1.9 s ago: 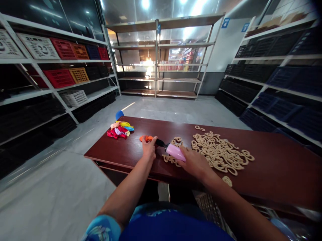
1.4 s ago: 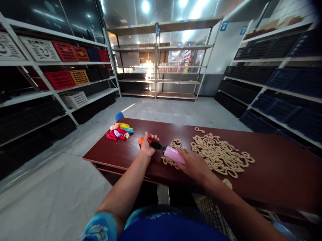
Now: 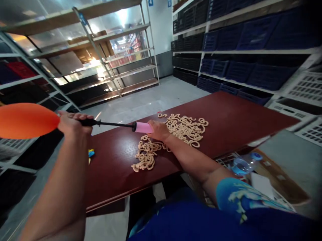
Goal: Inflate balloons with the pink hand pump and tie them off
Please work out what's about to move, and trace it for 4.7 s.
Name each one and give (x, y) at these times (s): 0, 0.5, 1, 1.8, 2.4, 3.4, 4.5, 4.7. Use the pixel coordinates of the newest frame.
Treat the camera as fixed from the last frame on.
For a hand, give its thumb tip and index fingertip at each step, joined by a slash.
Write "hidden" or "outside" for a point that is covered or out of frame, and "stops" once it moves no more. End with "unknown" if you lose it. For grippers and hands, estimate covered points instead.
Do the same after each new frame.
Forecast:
pink hand pump: (143, 127) (143, 130) (142, 131) (141, 133) (142, 133) (141, 136) (141, 139) (139, 140)
orange balloon: (70, 136) (85, 126) (79, 130) (69, 138) hidden (54, 139) (57, 153) (66, 148)
right hand: (147, 133)/(149, 125) (148, 133)/(150, 126) (148, 134)/(149, 127) (146, 136)/(147, 129) (147, 136)/(147, 129) (147, 138)/(147, 132) (147, 141)/(148, 136) (146, 142)/(146, 136)

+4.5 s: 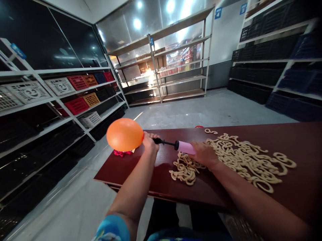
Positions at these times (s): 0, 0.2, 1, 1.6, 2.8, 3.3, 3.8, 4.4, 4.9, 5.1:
pink hand pump: (185, 147) (184, 148) (184, 146) (186, 147) (185, 149) (207, 155) (235, 159) (245, 161) stops
orange balloon: (125, 135) (130, 133) (126, 129) (132, 134) (130, 139) (131, 142) (147, 133) (169, 121) (147, 130) (163, 128)
left hand: (145, 130)/(148, 137) (151, 131)/(155, 138) (149, 129)/(152, 135) (156, 131)/(159, 138) (151, 133)/(155, 139) (153, 139)/(157, 145) unknown
right hand: (190, 152)/(191, 147) (188, 153)/(190, 147) (190, 151)/(191, 145) (190, 152)/(192, 147) (189, 153)/(191, 147) (187, 159)/(181, 149) (182, 157)/(181, 151) (163, 143)/(163, 146) (178, 160)/(175, 161) (174, 153)/(175, 154)

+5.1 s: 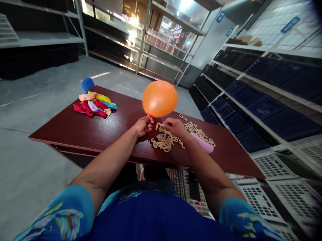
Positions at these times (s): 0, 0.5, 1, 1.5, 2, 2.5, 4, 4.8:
orange balloon: (160, 99) (157, 105) (158, 108) (150, 103) (145, 91) hidden (145, 108) (148, 109)
beige string piece: (159, 125) (160, 126) (159, 124) (131, 124) (135, 119) (136, 122) (151, 127) (160, 129)
left hand: (150, 115)/(151, 119) (161, 120)/(161, 124) (146, 121)/(146, 127) (149, 124)/(148, 128) (144, 117)/(143, 119) unknown
right hand: (163, 125)/(162, 126) (161, 127)/(161, 128) (171, 123)/(172, 125) (149, 106)/(143, 107) (142, 121)/(135, 124) (141, 124)/(139, 125) (152, 127)/(149, 124) (166, 117)/(162, 119)

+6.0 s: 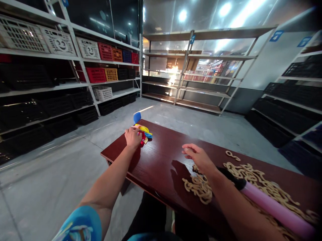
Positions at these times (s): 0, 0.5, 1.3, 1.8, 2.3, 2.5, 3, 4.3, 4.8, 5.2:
pink hand pump: (262, 199) (262, 199) (250, 193) (212, 186) (202, 179) (196, 171) (205, 156) (207, 159) stops
red balloon: (139, 135) (161, 153) (171, 154) (165, 154) (163, 157) (158, 154) (148, 114) (168, 124) (151, 109) (152, 109)
left hand: (142, 133)/(142, 132) (163, 154)/(162, 154) (172, 147)/(175, 146) (173, 150)/(175, 149) (174, 149)/(175, 153) (166, 141)/(169, 151) (159, 111)/(162, 119) (184, 124)/(185, 135) (168, 109)/(169, 119) (171, 113)/(170, 122)
right hand: (185, 149)/(183, 147) (165, 150)/(163, 149) (248, 201)/(251, 186) (213, 194)/(215, 177) (200, 186)/(204, 170) (196, 179)/(200, 164) (206, 163)/(209, 155) (206, 164)/(210, 159) (208, 162)/(213, 159) (208, 163)/(212, 157)

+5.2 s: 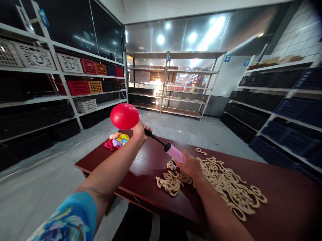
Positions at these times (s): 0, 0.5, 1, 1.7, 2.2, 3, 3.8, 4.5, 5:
pink hand pump: (175, 153) (173, 156) (173, 156) (173, 157) (174, 157) (173, 156) (176, 154) (188, 167) (216, 178)
red balloon: (124, 116) (134, 131) (130, 127) (132, 133) (125, 127) (131, 131) (115, 119) (130, 140) (152, 134)
left hand: (142, 119)/(142, 126) (150, 131)/(150, 139) (146, 128)/(147, 135) (150, 133)/(151, 141) (144, 129)/(145, 136) (150, 132)/(150, 140) (138, 123)/(138, 129) (151, 140)/(155, 148) (162, 149)/(158, 156)
right hand: (177, 160)/(181, 154) (176, 162)/(179, 158) (176, 162)/(180, 158) (176, 164)/(179, 159) (177, 163)/(180, 158) (177, 163)/(181, 158) (178, 161)/(182, 156) (168, 163)/(169, 150) (189, 164)/(189, 161)

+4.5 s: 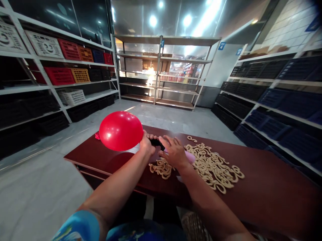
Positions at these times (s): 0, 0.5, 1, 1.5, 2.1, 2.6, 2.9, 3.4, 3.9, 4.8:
pink hand pump: (179, 153) (204, 161) (198, 161) stops
red balloon: (121, 131) (144, 124) (169, 124) (145, 128) (162, 125) (159, 131) (155, 132) (145, 124) (153, 125) (156, 134)
beige string piece: hidden hidden hidden hidden (163, 149) (162, 146) (151, 143) (138, 142) (145, 144) (147, 146)
left hand: (143, 130)/(147, 137) (154, 138)/(150, 144) unknown
right hand: (160, 151)/(161, 138) (180, 151)/(180, 148) (173, 142)/(165, 139) (165, 158)/(166, 155) (163, 150)/(162, 150) (171, 142)/(168, 142) (150, 133)/(148, 133) unknown

